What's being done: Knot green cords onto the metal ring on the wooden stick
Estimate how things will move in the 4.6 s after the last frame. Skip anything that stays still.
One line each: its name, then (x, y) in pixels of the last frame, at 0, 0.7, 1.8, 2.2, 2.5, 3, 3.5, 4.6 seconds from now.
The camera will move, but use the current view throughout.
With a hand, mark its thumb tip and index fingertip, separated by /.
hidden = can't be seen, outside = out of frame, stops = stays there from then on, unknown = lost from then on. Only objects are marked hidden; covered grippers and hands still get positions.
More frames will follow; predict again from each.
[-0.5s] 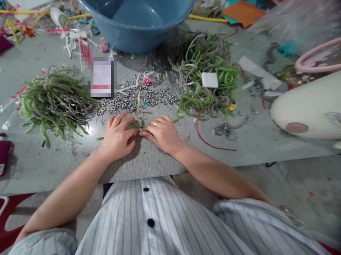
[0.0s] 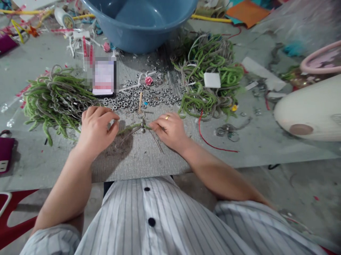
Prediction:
green cord: (133, 127) (131, 125) (139, 121) (146, 125) (145, 124) (145, 124) (145, 124) (140, 126)
left hand: (117, 121)/(119, 120) (105, 130)/(106, 133) (135, 120)/(132, 124) (143, 131)/(151, 125) (141, 126)/(143, 128) (144, 129)/(144, 132) (142, 128)/(142, 129) (135, 129)/(134, 131)
right hand: (149, 125)/(153, 130) (151, 122)/(155, 130) (145, 129)/(145, 131) (147, 127)/(149, 132) (148, 125)/(148, 132) (146, 126)/(152, 135) (145, 128)/(146, 132) (145, 131)/(146, 132)

